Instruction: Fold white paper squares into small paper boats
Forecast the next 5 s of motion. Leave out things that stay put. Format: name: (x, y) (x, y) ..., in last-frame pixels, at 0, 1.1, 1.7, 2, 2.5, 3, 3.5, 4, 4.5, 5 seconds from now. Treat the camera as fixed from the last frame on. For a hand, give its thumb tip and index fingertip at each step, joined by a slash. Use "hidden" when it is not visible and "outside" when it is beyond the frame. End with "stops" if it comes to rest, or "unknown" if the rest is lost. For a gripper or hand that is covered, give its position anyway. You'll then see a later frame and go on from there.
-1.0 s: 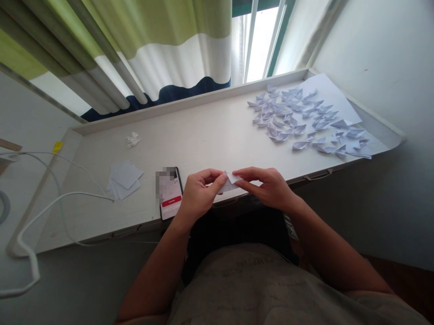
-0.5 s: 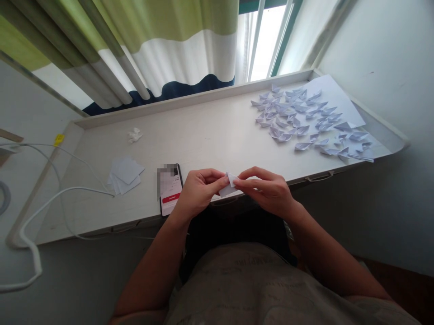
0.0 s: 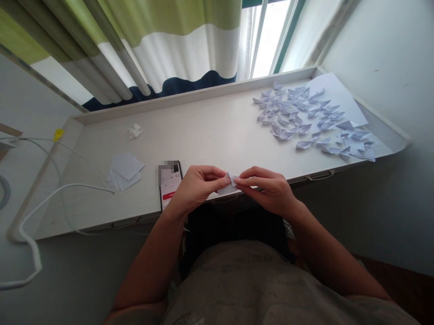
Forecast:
folded white paper piece: (229, 183) (241, 172) (233, 167) (234, 168) (235, 174) (236, 171) (237, 171) (240, 170) (225, 164) (225, 164)
left hand: (238, 185)/(230, 180) (245, 185)/(247, 167) (228, 163)/(226, 164) (237, 177)/(231, 161) (238, 175)/(231, 166) (238, 180)/(235, 169) (232, 175)/(235, 168) (238, 178)/(242, 170) (219, 161)/(229, 164) (227, 168)/(226, 164)
right hand: (240, 186)/(231, 184) (241, 168)/(243, 175) (237, 177)/(228, 167) (240, 176)/(238, 175) (237, 171)/(238, 169) (238, 175)/(238, 168) (237, 174)/(238, 170) (237, 177)/(235, 165) (237, 178)/(228, 162) (236, 180)/(221, 166)

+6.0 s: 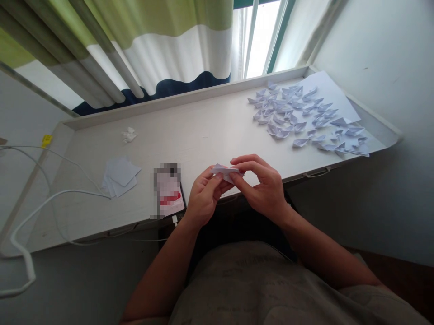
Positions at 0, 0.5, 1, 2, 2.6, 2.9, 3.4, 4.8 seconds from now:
folded white paper piece: (226, 172) (229, 177) (230, 175) (232, 177) (232, 172) (234, 174) (234, 176) (260, 242)
left hand: (228, 171)/(230, 172) (235, 180)/(229, 174) (234, 172)/(231, 185) (230, 186)/(229, 186) (235, 178)/(224, 171) (233, 178)/(227, 174) (236, 180)/(230, 178) (263, 246)/(249, 226)
right hand: (232, 173)/(231, 176) (233, 178)/(235, 183) (231, 176)/(232, 171) (238, 187)/(234, 187) (233, 174)/(246, 171) (233, 178)/(233, 169) (232, 181)/(235, 178) (266, 270)/(263, 242)

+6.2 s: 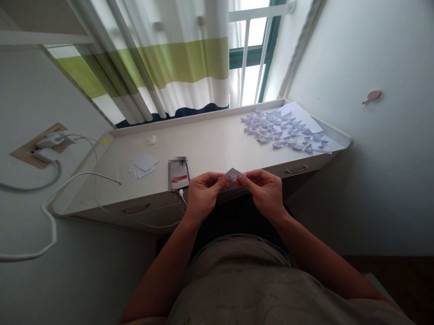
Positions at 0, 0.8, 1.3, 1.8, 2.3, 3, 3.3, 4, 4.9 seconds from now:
folded white paper piece: (233, 175) (235, 175) (233, 179) (234, 180) (234, 177) (233, 178) (234, 178) (234, 175) (241, 168)
left hand: (234, 176)/(227, 176) (236, 180)/(228, 170) (239, 182)/(236, 180) (244, 187)/(238, 188) (242, 180)/(241, 181) (238, 180)/(240, 177) (243, 180)/(239, 179) (249, 178)/(238, 172) (234, 174)/(219, 171)
right hand: (237, 176)/(243, 177) (241, 177)/(248, 170) (240, 180)/(245, 173) (238, 182)/(243, 172) (245, 179)/(239, 177) (243, 176)/(241, 178) (243, 177)/(248, 172) (243, 178)/(243, 176) (252, 170)/(251, 176)

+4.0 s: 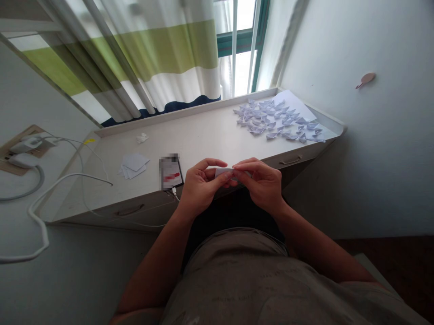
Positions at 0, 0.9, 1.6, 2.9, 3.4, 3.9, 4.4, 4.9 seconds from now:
folded white paper piece: (224, 172) (231, 164) (232, 166) (230, 165) (235, 165) (233, 169) (236, 169) (231, 171)
left hand: (239, 174)/(228, 168) (224, 170)/(208, 168) (223, 169)/(220, 168) (218, 176)/(226, 176) (232, 177)/(230, 168) (235, 175)/(231, 166) (232, 178)/(238, 164) (232, 170)/(230, 161)
right hand: (234, 174)/(233, 171) (242, 165)/(243, 171) (241, 166)/(242, 171) (241, 163)/(241, 170) (232, 168)/(233, 158) (231, 176)/(229, 165) (236, 177)/(230, 159) (236, 171)/(226, 168)

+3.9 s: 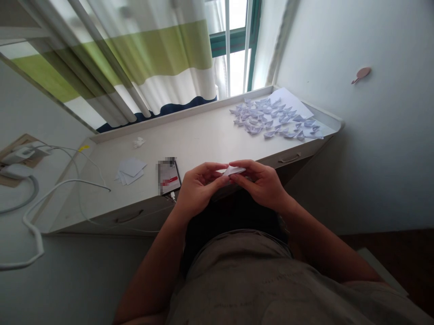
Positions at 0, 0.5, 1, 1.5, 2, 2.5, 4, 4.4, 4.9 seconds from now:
folded white paper piece: (231, 171) (234, 171) (228, 173) (224, 174) (227, 174) (230, 173) (226, 180) (226, 182) (228, 184)
left hand: (233, 178)/(229, 168) (231, 181)/(235, 166) (230, 172)/(228, 163) (227, 178)/(225, 169) (232, 176)/(228, 168) (238, 183)/(230, 172) (228, 178)/(230, 175) (226, 181)/(226, 176) (231, 182)/(225, 188)
right hand: (229, 179)/(227, 167) (235, 179)/(227, 161) (233, 173)/(224, 170) (232, 181)/(220, 172) (233, 182)/(224, 173) (232, 179)/(234, 172) (230, 187)/(226, 188) (230, 186)/(225, 188) (229, 180)/(230, 184)

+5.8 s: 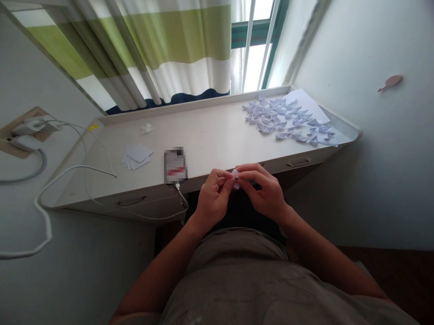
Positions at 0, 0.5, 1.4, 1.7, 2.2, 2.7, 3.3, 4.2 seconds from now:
folded white paper piece: (236, 178) (238, 180) (234, 177) (231, 177) (229, 176) (230, 174) (230, 174) (226, 172)
left hand: (235, 178)/(232, 179) (241, 178)/(241, 176) (238, 174)/(231, 174) (236, 173)/(230, 176) (233, 169)/(228, 168) (229, 167)/(226, 168) (231, 169)/(230, 169) (227, 166)/(225, 167)
right hand: (239, 180)/(234, 181) (235, 176)/(239, 177) (239, 175)/(237, 177) (235, 179)/(235, 180) (232, 177)/(235, 171) (232, 176)/(232, 171) (237, 175)/(233, 179) (230, 175)/(221, 174)

